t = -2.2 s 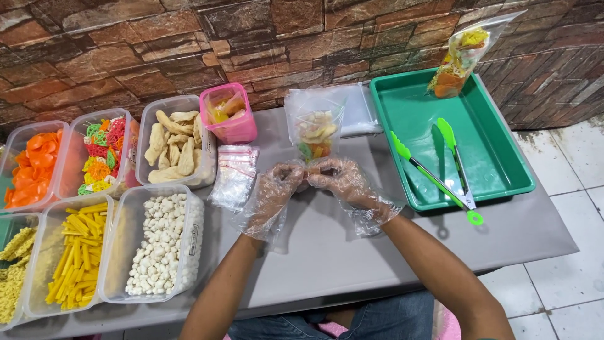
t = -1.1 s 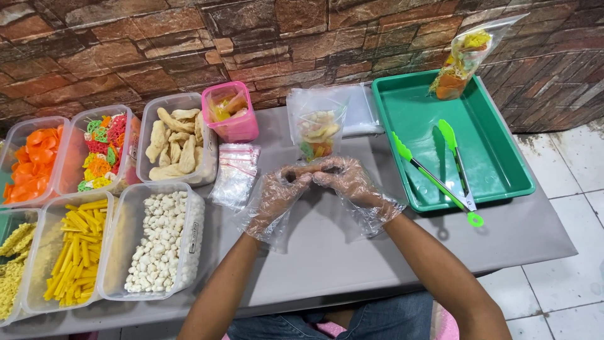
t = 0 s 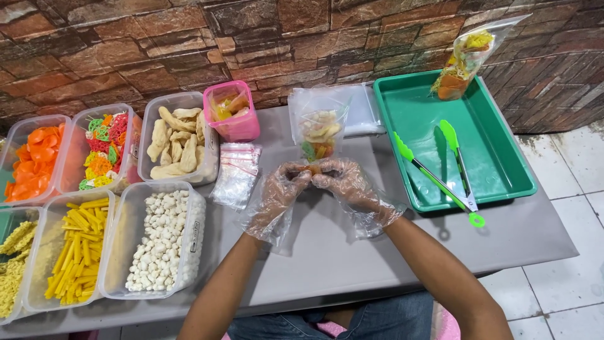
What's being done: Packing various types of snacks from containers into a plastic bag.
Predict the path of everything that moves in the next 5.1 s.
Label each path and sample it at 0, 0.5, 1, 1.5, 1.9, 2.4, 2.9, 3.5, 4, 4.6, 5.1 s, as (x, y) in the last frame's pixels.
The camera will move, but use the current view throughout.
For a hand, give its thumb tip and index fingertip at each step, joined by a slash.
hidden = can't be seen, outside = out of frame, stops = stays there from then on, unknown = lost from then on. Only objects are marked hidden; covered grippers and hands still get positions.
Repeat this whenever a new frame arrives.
clear plastic bag of mixed snacks: (319, 132) (319, 132) (312, 134) (294, 146) (298, 150) (307, 154) stops
reddish-brown seasoning sachet: (311, 170) (329, 161) (331, 165) (323, 176) (348, 140) (328, 132) (319, 131) (314, 131) (317, 141) (317, 128) (312, 132)
left hand: (316, 171)/(307, 162) (306, 168)/(299, 164) (325, 163)/(294, 131) (328, 164)/(299, 124) (318, 173)/(294, 130) (308, 177)/(289, 134) (319, 174)/(283, 136) (318, 175)/(288, 137) (319, 182)/(282, 141) (313, 171)/(286, 141) (320, 177)/(285, 140)
right hand: (307, 175)/(308, 160) (331, 162)/(332, 154) (333, 167)/(332, 159) (319, 179)/(321, 175) (348, 142)/(354, 137) (333, 138)/(334, 129) (324, 135)/(324, 130) (319, 131)/(316, 131) (329, 141)/(316, 144) (327, 136)/(317, 121) (320, 132)/(318, 123)

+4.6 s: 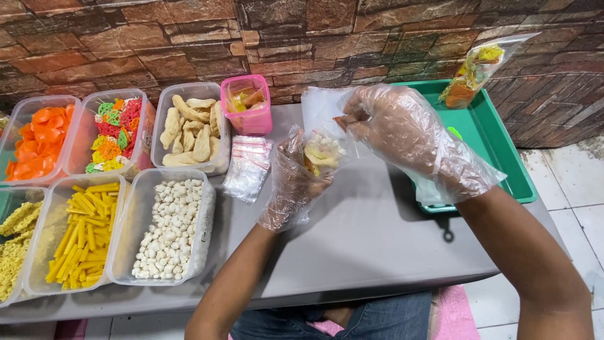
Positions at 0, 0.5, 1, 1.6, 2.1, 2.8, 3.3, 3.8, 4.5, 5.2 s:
clear plastic bag of mixed snacks: (323, 151) (323, 151) (323, 152) (323, 152) (323, 156) (324, 155) (305, 142) (318, 130) (329, 132) (331, 130)
reddish-brown seasoning sachet: (343, 123) (336, 127) (336, 131) (337, 129) (330, 140) (333, 141) hidden hidden (334, 113) (334, 113)
left hand: (330, 166)/(306, 135) (333, 173)/(303, 135) (333, 177)/(302, 129) (330, 173)/(301, 131) (332, 172)/(305, 133) (330, 169)/(305, 132) (327, 167)/(284, 132) (308, 153)/(294, 130) (315, 154)/(308, 146) (266, 69)/(266, 77)
right hand: (354, 131)/(345, 115) (345, 127)/(344, 118) (342, 139)/(348, 119) (361, 143)/(348, 142) (357, 156)/(378, 159) (353, 151)/(377, 163) (376, 113)/(366, 84) (334, 152)/(333, 145) (347, 145)/(345, 140) (348, 145)/(346, 142)

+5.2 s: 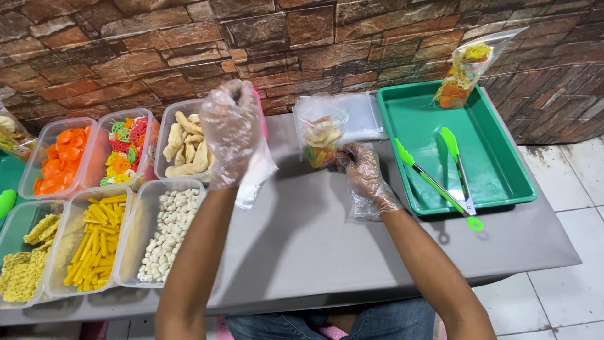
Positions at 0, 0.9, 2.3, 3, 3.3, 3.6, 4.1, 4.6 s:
left hand: (247, 85)/(249, 92) (230, 85)/(221, 98) (305, 178)/(305, 174) (310, 180)/(306, 178) (310, 179)/(305, 177) (307, 180)/(303, 179) (306, 180)/(304, 182) (300, 179)/(300, 180)
right hand: (337, 151)/(335, 148) (337, 150)/(334, 147) (316, 169)/(317, 166) (309, 171)/(312, 170) (307, 169)/(311, 168) (308, 173)/(311, 170) (306, 175)/(308, 174) (306, 175)/(308, 177)

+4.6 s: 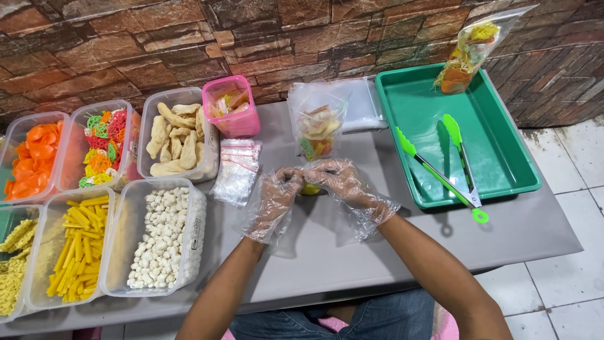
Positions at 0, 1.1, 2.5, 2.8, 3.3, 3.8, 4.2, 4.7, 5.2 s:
left hand: (298, 172)/(298, 174) (311, 180)/(309, 179) (327, 186)/(322, 179) (326, 191)/(323, 180) (324, 188)/(318, 177) (321, 183)/(317, 178) (323, 185)/(318, 178) (326, 185)/(318, 175) (321, 182)/(318, 175)

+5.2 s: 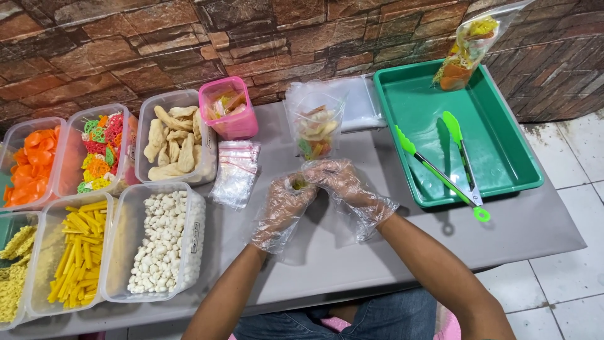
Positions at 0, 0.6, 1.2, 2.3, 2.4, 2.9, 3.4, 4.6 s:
yellow oil sachet: (298, 182) (306, 185) (301, 182) (303, 184) (305, 183) (311, 187) (310, 186) (308, 183)
left hand: (319, 182)/(316, 175) (314, 180)/(310, 177) (321, 183)/(316, 180) (317, 183)/(313, 177) (313, 184)/(310, 175) (305, 184)/(304, 175) (306, 186)/(299, 178) (290, 170)/(306, 170)
right hand: (304, 172)/(302, 169) (305, 170)/(305, 166) (308, 166)/(308, 163) (307, 169)/(309, 164) (307, 170)/(309, 165) (305, 173)/(307, 169) (305, 176)/(305, 172) (317, 180)/(315, 178)

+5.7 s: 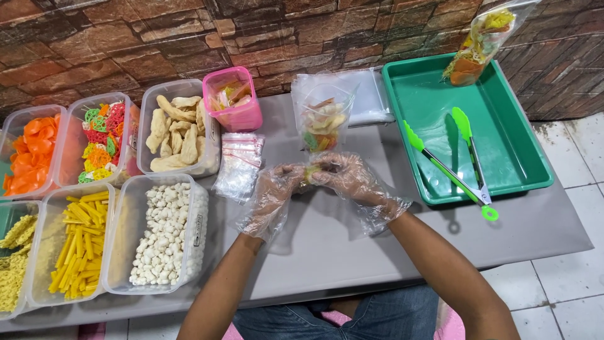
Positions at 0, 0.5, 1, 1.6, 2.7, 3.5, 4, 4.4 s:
clear plastic bag of mixed snacks: (323, 122) (323, 122) (323, 122) (323, 122) (318, 126) (308, 148) (318, 154) (319, 156)
yellow oil sachet: (311, 173) (308, 170) (306, 188) (300, 169) (331, 178) (371, 123) (334, 141) (328, 149)
left hand: (303, 179)/(296, 172) (312, 169)/(306, 167) (263, 184)/(278, 179) (307, 172)/(301, 159) (337, 158)/(302, 125) (309, 165)/(286, 134) (318, 177)/(294, 128) (318, 177)/(301, 133)
right hand: (310, 178)/(310, 165) (312, 169)/(314, 166) (313, 183)/(313, 175) (316, 168)/(314, 160) (331, 177)/(329, 167) (372, 133)/(377, 124) (350, 142)/(345, 135) (343, 153)/(333, 148)

